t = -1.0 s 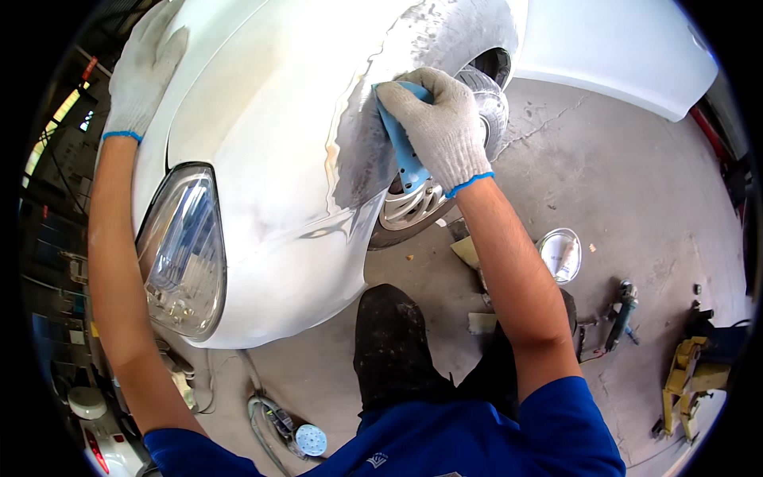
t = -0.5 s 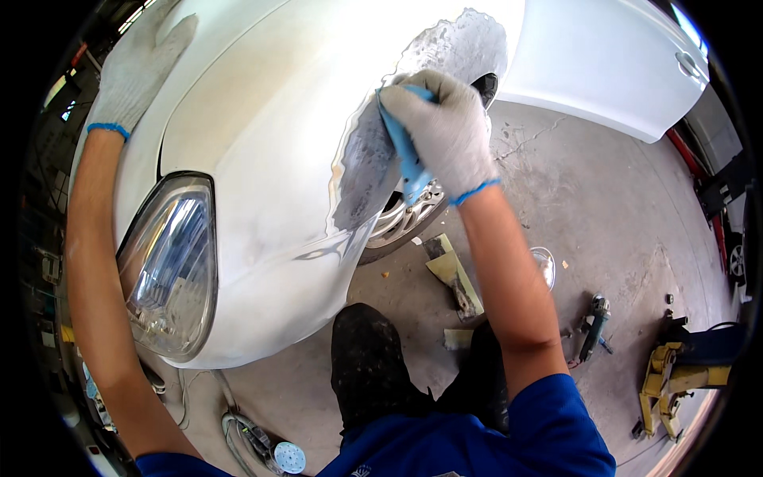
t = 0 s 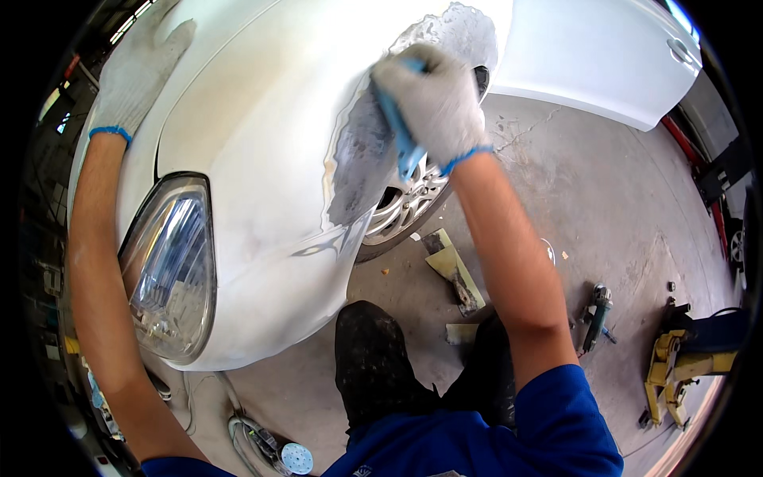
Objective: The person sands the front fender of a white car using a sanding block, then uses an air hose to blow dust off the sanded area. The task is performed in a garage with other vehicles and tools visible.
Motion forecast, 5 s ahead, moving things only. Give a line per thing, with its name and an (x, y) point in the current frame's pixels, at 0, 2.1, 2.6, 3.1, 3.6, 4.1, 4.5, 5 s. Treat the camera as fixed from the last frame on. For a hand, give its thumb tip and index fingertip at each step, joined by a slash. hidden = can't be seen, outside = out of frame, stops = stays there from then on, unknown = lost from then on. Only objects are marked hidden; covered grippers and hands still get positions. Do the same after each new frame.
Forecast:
blue sanding block: (399, 122) (397, 137) (454, 31) (397, 112) (408, 103) (417, 91) (438, 54) (457, 42)
right hand: (390, 62)/(395, 69) (382, 89)/(402, 111) (433, 32)/(437, 34) (386, 129)/(354, 103) (388, 128)/(370, 98) (395, 107)/(371, 81) (431, 56)/(416, 30) (437, 46)/(429, 20)

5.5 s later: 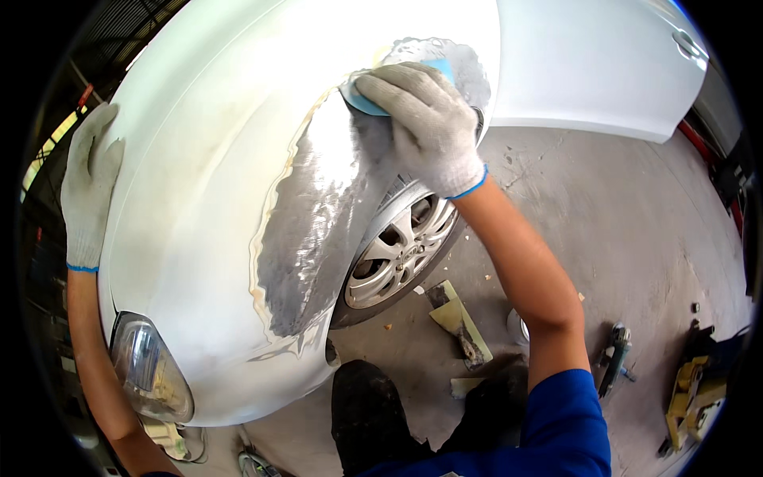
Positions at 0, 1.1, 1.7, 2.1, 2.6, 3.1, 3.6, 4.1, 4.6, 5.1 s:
blue sanding block: (399, 88) (405, 62) (387, 95) (403, 56) (401, 65) (426, 61) (428, 66) (438, 53) (405, 64) (389, 78)
right hand: (397, 97)/(371, 79) (402, 77)/(379, 70) (383, 102)/(366, 90) (395, 81)/(380, 65) (397, 87)/(386, 72) (384, 88)/(380, 71) (378, 87)/(380, 76) (389, 73)/(385, 64) (358, 108)/(351, 101) (344, 103)/(345, 92)

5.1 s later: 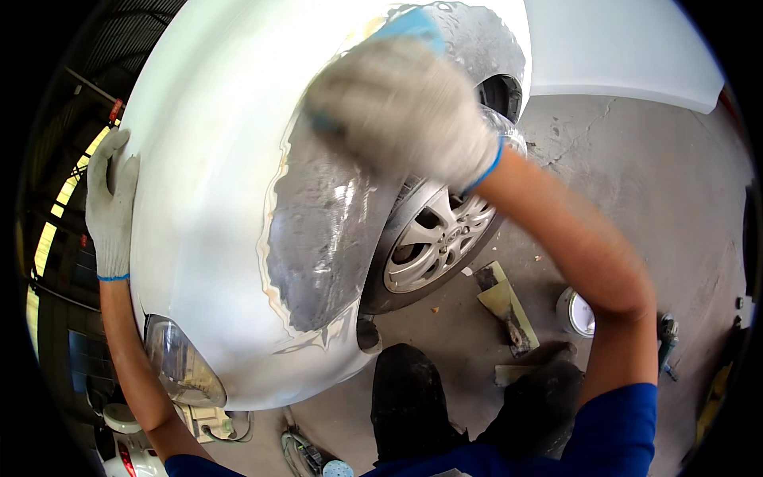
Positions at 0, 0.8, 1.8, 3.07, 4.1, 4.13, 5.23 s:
blue sanding block: (387, 54) (394, 56) (590, 412) stops
white tin can with a tube on its lid: (578, 312) (578, 312) (578, 312) (641, 372) (634, 376) stops
left hand: (131, 161)/(121, 137) (128, 164)/(120, 141) (134, 159)/(124, 138) (141, 169)/(133, 148) (103, 213)/(104, 198) (110, 208)/(112, 192) (168, 235)/(169, 185)
right hand: (343, 88)/(341, 76) (374, 70)/(367, 61) (595, 394)/(601, 388) (612, 356)/(620, 344) (544, 384)/(557, 374) (545, 384)/(558, 374) (601, 470)/(593, 471)

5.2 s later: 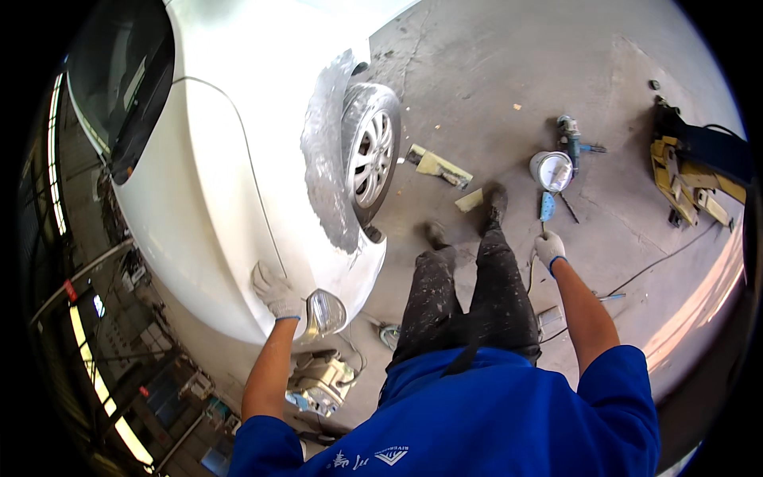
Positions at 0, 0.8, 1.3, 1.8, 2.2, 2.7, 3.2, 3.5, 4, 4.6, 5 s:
left hand: (277, 276)/(262, 260) (360, 211)/(363, 199) (487, 299)/(488, 278) (574, 319)/(575, 301) (634, 296)/(629, 281) (706, 299)/(704, 289) (724, 258)/(720, 250) unknown
right hand: (537, 239)/(535, 241) (485, 365)/(482, 361) (439, 369)/(436, 364) (501, 369)/(501, 368) (554, 388)/(552, 386) (609, 370)/(603, 369) (728, 340)/(727, 338) (707, 345)/(703, 345) (746, 310)/(745, 309) unknown

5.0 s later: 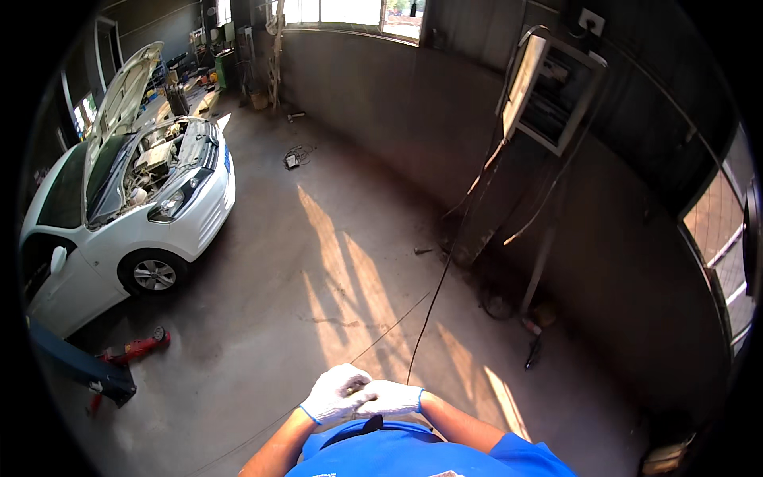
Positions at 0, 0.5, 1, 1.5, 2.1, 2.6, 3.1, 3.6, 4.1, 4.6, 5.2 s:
blue air hose with black coupler: hidden hidden outside outside outside (342, 5) (268, 72) (187, 132) (98, 232) (71, 325) hidden
left hand: (374, 393)/(370, 383) (330, 220)/(327, 221) (354, 133)/(350, 137) (342, 113)/(339, 115) (325, 151)/(325, 158) (358, 198)/(360, 204) (378, 252)/(382, 257) (297, 270)/(304, 275) (294, 316)/(305, 320) (188, 454)/(196, 456) outside
right hand: (361, 411)/(353, 407) (321, 243)/(318, 249) (347, 145)/(340, 149) outside unknown

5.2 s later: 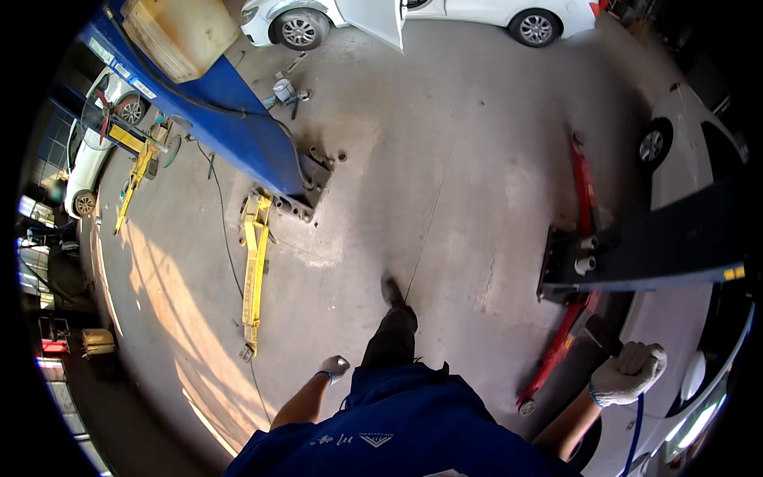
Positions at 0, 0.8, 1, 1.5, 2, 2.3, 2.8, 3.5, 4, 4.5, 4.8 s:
blue air hose with black coupler: (620, 351) (508, 43) (467, 16) outside outside outside outside outside outside outside outside
white car front door: (372, 19) (372, 19) (372, 19) (372, 19) (372, 19) (372, 19) outside outside stops
left hand: (350, 362)/(346, 362) (327, 144)/(322, 151) (319, 132)/(315, 139) (323, 28)/(321, 32) outside outside outside outside outside outside outside
right hand: (658, 359)/(656, 349) (523, 25)/(517, 21) outside outside outside outside outside outside (364, 15)/(369, 22) outside/(333, 14) outside/(325, 6)

